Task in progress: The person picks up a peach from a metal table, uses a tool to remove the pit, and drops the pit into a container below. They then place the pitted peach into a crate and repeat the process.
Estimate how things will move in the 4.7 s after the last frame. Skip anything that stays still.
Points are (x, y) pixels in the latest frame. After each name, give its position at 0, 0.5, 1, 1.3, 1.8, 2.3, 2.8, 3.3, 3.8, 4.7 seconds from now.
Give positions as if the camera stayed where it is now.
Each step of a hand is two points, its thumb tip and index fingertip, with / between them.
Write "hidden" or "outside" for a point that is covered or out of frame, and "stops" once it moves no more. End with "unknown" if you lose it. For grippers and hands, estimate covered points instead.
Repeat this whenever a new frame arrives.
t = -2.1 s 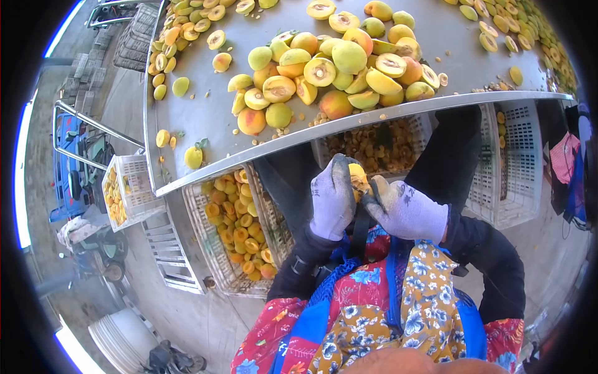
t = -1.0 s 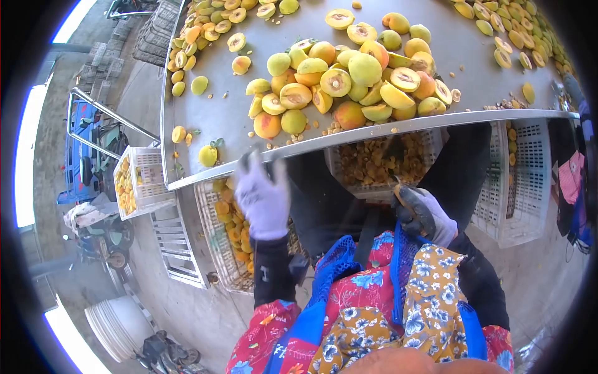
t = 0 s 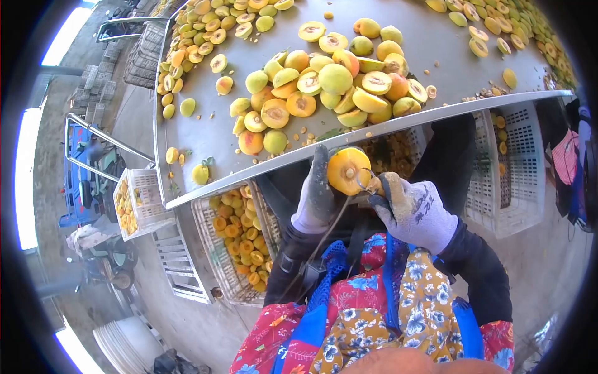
metal pitting tool: (370, 182) (365, 192) (363, 200) (364, 195) (362, 188) (367, 200) (366, 189) (363, 189) (391, 180) (385, 181)
orange-green peach half: (349, 171) (357, 190) (356, 182) (360, 181) (358, 184) (361, 196) (361, 177) (362, 177) (326, 181) hidden
yellow-green peach half: (275, 141) (275, 141) (275, 141) (275, 141) (275, 141) (275, 141) (275, 141) (275, 141) (275, 141) (318, 163)
peach pit: (349, 172) (358, 189) (358, 188) (358, 188) (357, 184) (362, 195) (361, 183) (359, 183) (386, 166) hidden
left hand: (317, 148)/(349, 146) (344, 168)/(354, 170) (342, 177)/(347, 167) (349, 171)/(351, 163) (347, 164)/(359, 163) (364, 186)/(369, 178) (345, 173)/(352, 159) (346, 163)/(357, 161) (317, 179)/(320, 165) (309, 163)/(318, 142)
right hand: (374, 203)/(384, 188) (373, 210)/(385, 196) (362, 212)/(364, 209) (364, 209)/(367, 205) (364, 197)/(366, 208) (369, 214)/(366, 210) (368, 190)/(373, 211) (365, 190)/(369, 210) (397, 171)/(385, 184) (394, 176)/(386, 185)

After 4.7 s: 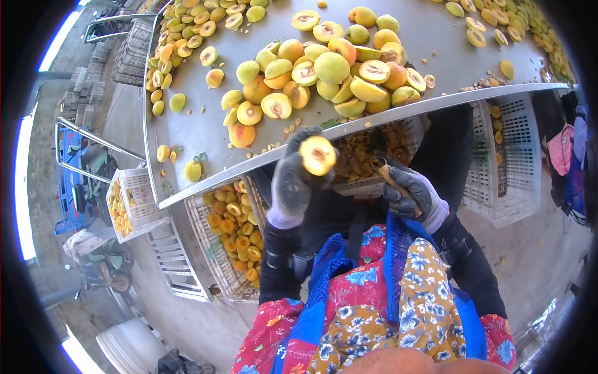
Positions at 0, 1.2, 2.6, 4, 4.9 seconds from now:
metal pitting tool: (386, 172) (366, 186) (372, 191) (374, 176) (344, 179)
yellow-green peach half: (318, 155) (358, 181) (366, 181) (349, 186) hidden
red-blushed peach half: (242, 135) (242, 135) (242, 135) (242, 135) (289, 159)
left hand: (309, 156)/(316, 133) (341, 163)/(357, 162) (353, 171)/(367, 164) (355, 188)/(356, 173) (263, 151)/(292, 138)
right hand: (395, 168)/(387, 177) (366, 206)/(376, 187) (372, 195)/(372, 214) (377, 185)/(379, 194) (354, 196)/(357, 184)

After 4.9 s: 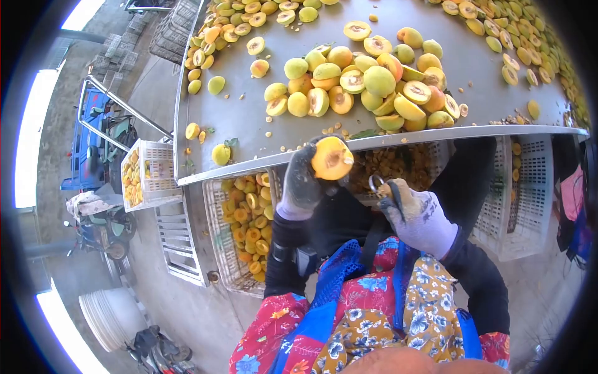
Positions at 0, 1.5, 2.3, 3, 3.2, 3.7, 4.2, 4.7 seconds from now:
metal pitting tool: (378, 186) (386, 202) (395, 206) (395, 205) (393, 205) (394, 205) (400, 214) (394, 207)
red-blushed peach half: (332, 158) (378, 198) (387, 203) (383, 200) (384, 199) (387, 192) (388, 196) (389, 204)
left hand: (306, 146)/(335, 140) (366, 179)/(381, 182) (382, 183)/(390, 186) (375, 182)/(385, 182) (377, 183)/(383, 182) (384, 189)/(380, 179) (386, 188)/(390, 179) (386, 182)/(390, 192)
right hand: (385, 204)/(390, 193) (393, 220)/(403, 202) (396, 223)/(408, 208) (394, 221)/(408, 211) (391, 223)/(402, 212) (393, 214)/(389, 229) (408, 203)/(402, 225) (394, 214)/(392, 220)

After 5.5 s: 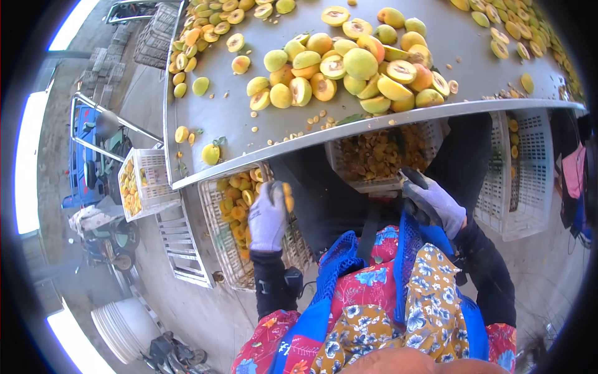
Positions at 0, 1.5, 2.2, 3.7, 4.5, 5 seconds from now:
metal pitting tool: (403, 178) (352, 153) (362, 160) (384, 143) (357, 142) (361, 142)
yellow peach half: (280, 95) (338, 142) (358, 144) hidden hidden hidden
yellow-green peach half: (300, 92) (300, 92) (300, 92) (308, 94) (344, 131) (349, 132)
peach pit: hidden (293, 85) (293, 85) hidden (347, 136) (353, 135)
left hand: (284, 189)/(271, 179) (312, 117)/(346, 129) (346, 117)/(367, 139) (316, 88)/(303, 86) (324, 118)/(333, 113) (328, 119)/(338, 114)
right hand: (406, 181)/(402, 189) (366, 176)/(373, 148) (363, 149)/(366, 176) (390, 160)/(394, 152) (354, 166)/(365, 147) (361, 164)/(372, 147)

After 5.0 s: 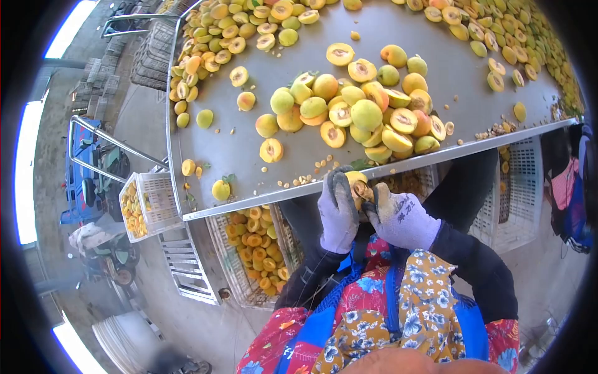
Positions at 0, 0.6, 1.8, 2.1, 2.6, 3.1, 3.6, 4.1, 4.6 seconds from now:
metal pitting tool: (366, 193) hidden (385, 198) (387, 195) (381, 188) (399, 196) (381, 192) (358, 195) (360, 202)
yellow-green peach half: (357, 186) (359, 189) (379, 188) (383, 189) (381, 179) (329, 198) hidden hidden hidden
orange-yellow peach half: (271, 150) (271, 150) (271, 150) (271, 150) (271, 150) (271, 150) (284, 147) (348, 191) (354, 189)
peach pit: (361, 189) hidden (377, 192) (380, 191) (376, 182) (398, 182) hidden hidden hidden
left hand: (340, 178)/(348, 170) (362, 186)/(352, 171) (366, 181)/(367, 170) (367, 176)/(373, 168) (362, 175)/(365, 164) (319, 195)/(317, 178) (288, 146)/(274, 139) (327, 171)/(351, 171) (339, 179)/(349, 173)
right hand: (367, 213)/(376, 196) (375, 200)/(373, 216) (386, 201)/(390, 222) (387, 199)/(390, 217) (381, 194)/(379, 210) (405, 188)/(396, 199) (383, 207)/(385, 202) (362, 212)/(373, 198) (362, 204)/(367, 224)

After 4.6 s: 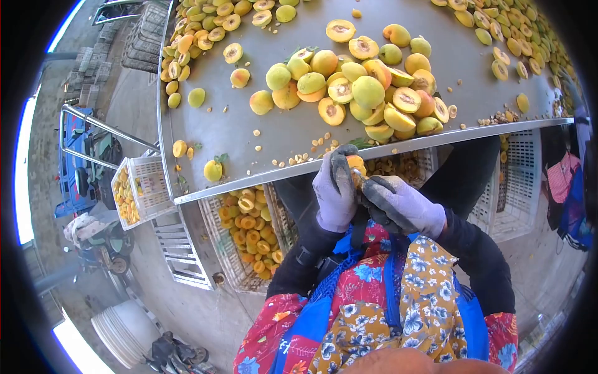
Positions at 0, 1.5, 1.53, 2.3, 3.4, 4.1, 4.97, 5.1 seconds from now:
metal pitting tool: (362, 182) (395, 172) (394, 173) (373, 164) (376, 181) (380, 186) (393, 182) (399, 173)
orange-yellow peach half: (355, 168) (264, 198) (264, 198) hidden hidden hidden hidden hidden
orange-yellow peach half: (331, 111) (331, 111) (331, 111) (347, 145) (369, 167) (370, 166) hidden hidden
green peach half: (341, 90) (341, 90) (341, 90) (341, 90) (341, 90) (341, 90) (336, 129) (336, 121)
left hand: (340, 157)/(350, 151) (269, 193)/(253, 184) (272, 186)/(254, 177) (338, 135)/(348, 129) (357, 156)/(361, 155) (356, 156)/(367, 148) (336, 136)/(321, 114) (349, 128)/(337, 109)
right hand: (365, 184)/(369, 206) (397, 179)/(396, 187) (397, 182)/(396, 187) (376, 180)/(386, 161) (381, 199)/(381, 196) (385, 175)/(381, 197) (397, 184)/(395, 191) (402, 184)/(402, 183)

